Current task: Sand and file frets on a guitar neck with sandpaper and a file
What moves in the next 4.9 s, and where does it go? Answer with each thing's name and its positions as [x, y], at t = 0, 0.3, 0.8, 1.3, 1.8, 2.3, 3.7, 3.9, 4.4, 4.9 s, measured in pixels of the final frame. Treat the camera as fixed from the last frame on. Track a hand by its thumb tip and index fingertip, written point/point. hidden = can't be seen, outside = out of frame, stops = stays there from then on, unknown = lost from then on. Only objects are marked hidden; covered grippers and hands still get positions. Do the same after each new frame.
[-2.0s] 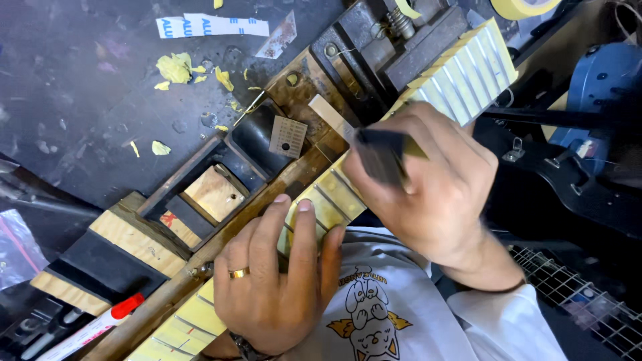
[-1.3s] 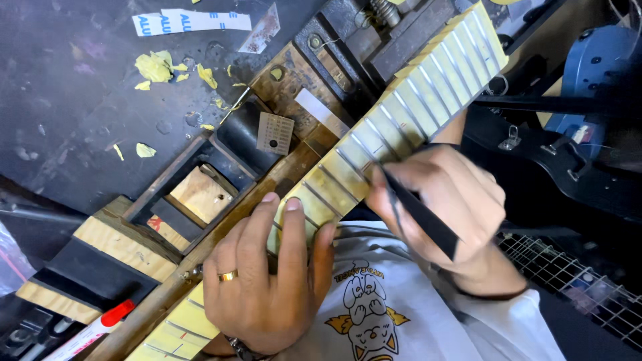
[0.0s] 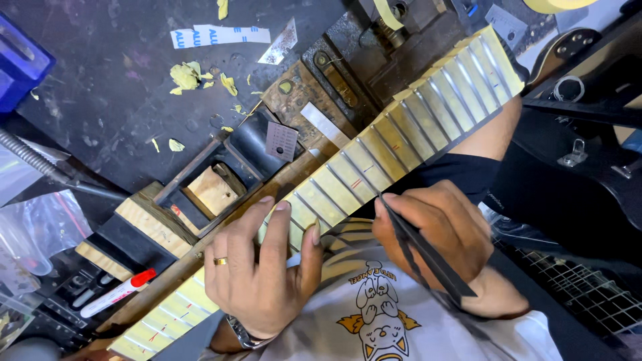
folded gray sandpaper strip: [426, 251] [425, 240] [372, 223] [361, 226] [379, 246] [320, 199] [475, 243] [468, 214] [449, 242] [399, 200]
right hand: [376, 204]/[385, 198] [369, 198]/[383, 191] [347, 178]/[357, 171] [344, 174]/[355, 175] [357, 203]/[376, 197] [329, 162]/[339, 157] [400, 212]/[406, 208] [388, 192]/[394, 202] [383, 203]/[392, 194] [352, 165]/[366, 170]

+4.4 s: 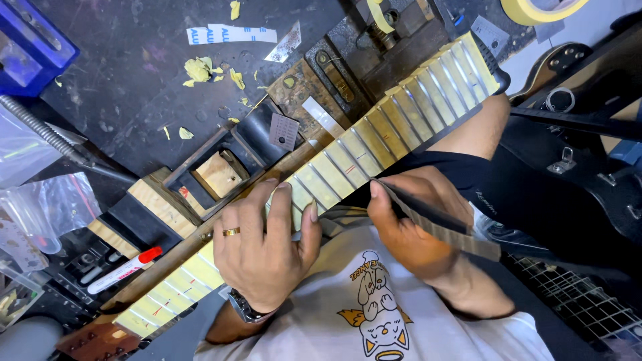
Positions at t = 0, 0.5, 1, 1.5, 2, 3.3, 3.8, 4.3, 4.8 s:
folded gray sandpaper strip: [433, 222] [390, 183] [409, 206] [387, 191] [411, 193] [428, 218] [429, 233] [357, 217] [305, 174]
right hand: [376, 186]/[384, 178] [349, 150]/[361, 155] [362, 173]/[371, 173] [351, 155]/[359, 162] [354, 171]/[362, 172] [375, 193]/[385, 192] [382, 190]/[386, 186] [352, 175]/[358, 169] [341, 134]/[339, 151]

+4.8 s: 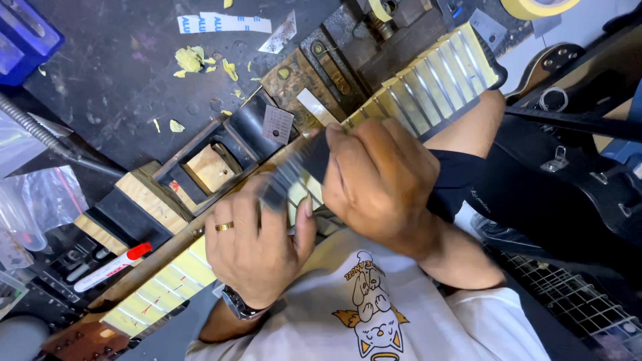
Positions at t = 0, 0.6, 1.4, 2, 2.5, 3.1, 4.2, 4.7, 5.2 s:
folded gray sandpaper strip: [301, 167] [409, 232] [465, 218] [467, 209] [468, 212] [447, 190] [411, 221] [377, 171] [404, 220]
left hand: [304, 204]/[275, 189] [308, 201]/[281, 180] [306, 204]/[281, 184] [297, 205]/[272, 189] [294, 192]/[267, 197] [290, 199]/[261, 186] [294, 212]/[264, 176] [296, 212]/[265, 174] [292, 215]/[264, 180]
right hand: [338, 126]/[336, 144] [386, 209]/[391, 205] [396, 190]/[400, 191] [411, 208]/[413, 208] [417, 204]/[416, 204] [388, 189]/[394, 185] [344, 184]/[356, 186] [316, 146]/[334, 180] [341, 179]/[353, 198]

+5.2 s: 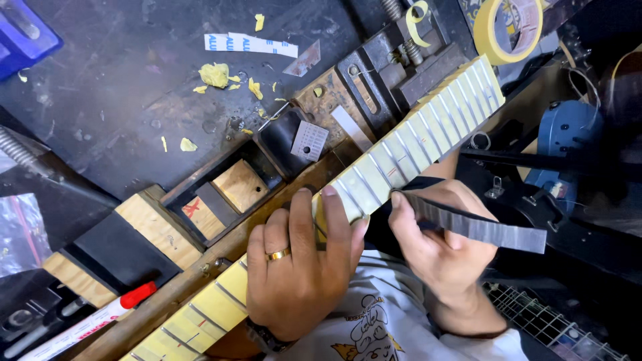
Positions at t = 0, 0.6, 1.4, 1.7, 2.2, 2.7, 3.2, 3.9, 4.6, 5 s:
folded gray sandpaper strip: [469, 224] [439, 173] [430, 161] [468, 223] [439, 149] [462, 205] [447, 213] [465, 235] [422, 204] [404, 193]
right hand: [394, 191]/[409, 209] [366, 159]/[381, 164] [372, 151]/[381, 159] [399, 184]/[412, 195] [377, 152]/[393, 174] [398, 176]/[405, 193] [395, 177]/[403, 190] [413, 189]/[418, 193] [389, 167]/[394, 176] [382, 166]/[387, 176]

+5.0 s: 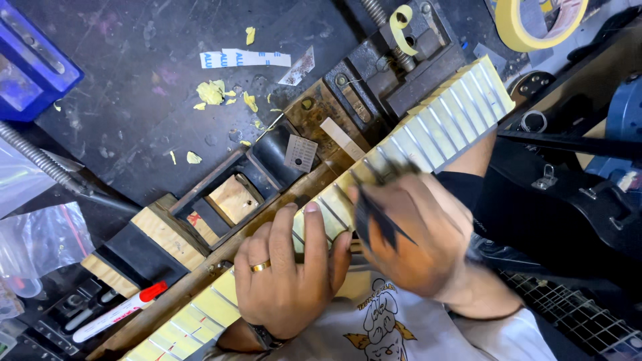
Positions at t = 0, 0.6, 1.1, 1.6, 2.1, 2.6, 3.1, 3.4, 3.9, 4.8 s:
folded gray sandpaper strip: [375, 219] [358, 213] [338, 209] [404, 227] [434, 246] [471, 224] [468, 233] [418, 180] [455, 232] [489, 255]
left hand: [348, 240]/[313, 208] [320, 246]/[312, 206] [345, 239]/[310, 207] [346, 237]/[309, 205] [350, 236]/[306, 202] [349, 238]/[303, 202] [348, 236]/[303, 199] [346, 235]/[303, 201] [350, 233]/[307, 200] [353, 232]/[311, 196]
right hand: [353, 192]/[361, 199] [352, 188]/[363, 192] [334, 193]/[351, 185] [358, 205]/[371, 207] [387, 235]/[399, 243] [394, 208]/[397, 206] [389, 211]/[397, 216] [352, 176]/[370, 176] [382, 212]/[391, 208] [412, 223]/[417, 213]

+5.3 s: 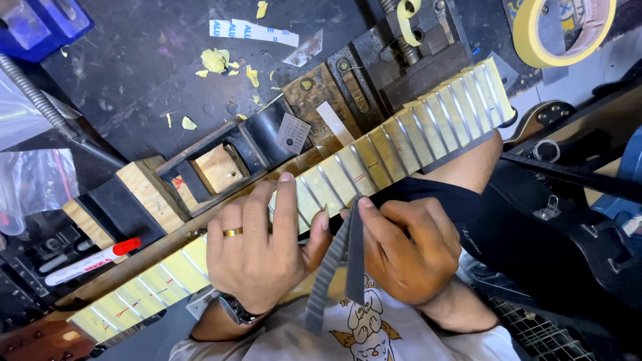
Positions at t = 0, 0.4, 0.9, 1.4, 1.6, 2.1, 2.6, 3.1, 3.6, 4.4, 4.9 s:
folded gray sandpaper strip: [343, 256] [344, 245] [543, 255] [369, 262] [347, 245] [542, 197] [493, 258] [449, 270] [419, 264] [404, 267] [407, 257]
left hand: [325, 215]/[287, 176] [325, 216]/[287, 176] [325, 218]/[287, 178] [323, 215]/[285, 177] [321, 216]/[283, 179] [317, 221]/[281, 182] [344, 230]/[284, 190] [335, 218]/[276, 186] [312, 234]/[271, 187] [298, 227]/[267, 181] [297, 220]/[268, 180]
right hand: [361, 210]/[362, 201] [364, 212]/[361, 207] [449, 214]/[460, 212] [362, 213]/[370, 209] [368, 210]/[359, 205] [461, 196]/[470, 198] [423, 233]/[427, 232] [381, 232]/[386, 228] [352, 211]/[363, 206] [350, 197]/[358, 200] [350, 188]/[355, 197]

